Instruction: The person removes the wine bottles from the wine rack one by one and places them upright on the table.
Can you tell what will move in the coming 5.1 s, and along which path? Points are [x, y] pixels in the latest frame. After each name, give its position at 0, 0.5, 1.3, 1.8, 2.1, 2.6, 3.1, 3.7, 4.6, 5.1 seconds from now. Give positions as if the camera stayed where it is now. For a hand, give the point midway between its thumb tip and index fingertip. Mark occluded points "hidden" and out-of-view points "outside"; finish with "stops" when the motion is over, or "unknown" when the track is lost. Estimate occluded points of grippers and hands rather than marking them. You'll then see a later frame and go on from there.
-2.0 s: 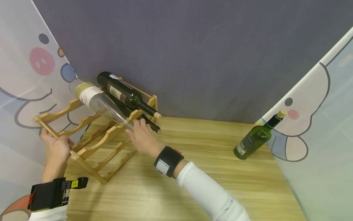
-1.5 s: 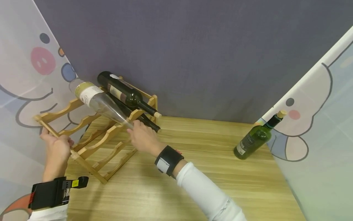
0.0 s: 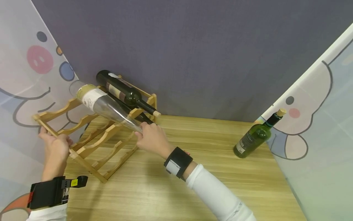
clear glass wine bottle with white and gold label: [103, 104] [101, 104] [104, 106] [107, 108] [108, 108] [111, 110] [116, 112] stops
right hand: [136, 133] [136, 138] [139, 136] [143, 136] [145, 136] [148, 136] [152, 139] stops

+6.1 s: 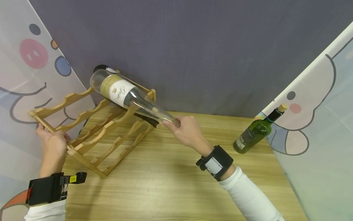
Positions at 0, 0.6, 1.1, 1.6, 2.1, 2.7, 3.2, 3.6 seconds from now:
clear glass wine bottle with white and gold label: [130, 96] [144, 92] [156, 90] [166, 90] [175, 95] [177, 103] [181, 113] [184, 117]
right hand: [167, 128] [177, 124] [185, 121] [193, 122] [199, 123] [201, 129] [204, 134] [205, 137]

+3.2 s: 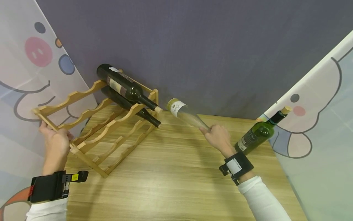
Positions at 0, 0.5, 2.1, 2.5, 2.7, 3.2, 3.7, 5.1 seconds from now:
clear glass wine bottle with white and gold label: [183, 113] [186, 117] [188, 123] [190, 122] [191, 122] [191, 126] [195, 125] [196, 131]
right hand: [206, 134] [207, 138] [210, 137] [212, 130] [214, 124] [216, 117] [223, 114] [196, 140]

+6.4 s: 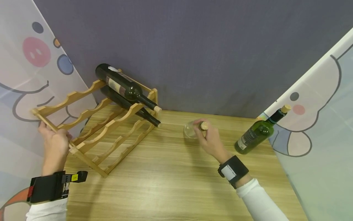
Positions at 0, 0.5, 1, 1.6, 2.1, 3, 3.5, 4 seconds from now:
clear glass wine bottle with white and gold label: [192, 130] [197, 129] [197, 131] [198, 134] [198, 137] [199, 137] [202, 138] [207, 139]
right hand: [196, 126] [201, 117] [203, 114] [203, 113] [202, 113] [203, 113] [208, 114] [214, 114]

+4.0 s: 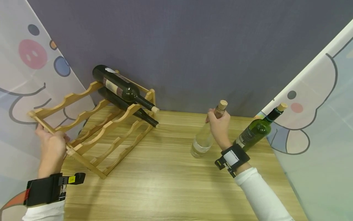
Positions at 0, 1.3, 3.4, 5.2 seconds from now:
clear glass wine bottle with white and gold label: [205, 138] [217, 140] [249, 146] [262, 148]
right hand: [211, 113] [229, 116] [272, 122] [288, 125]

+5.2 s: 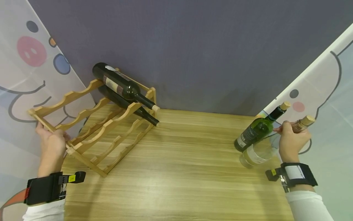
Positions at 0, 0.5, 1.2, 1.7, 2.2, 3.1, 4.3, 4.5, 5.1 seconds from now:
right hand: [291, 124] [296, 119] [322, 92] [231, 74] [174, 81] [146, 105] [151, 106] stops

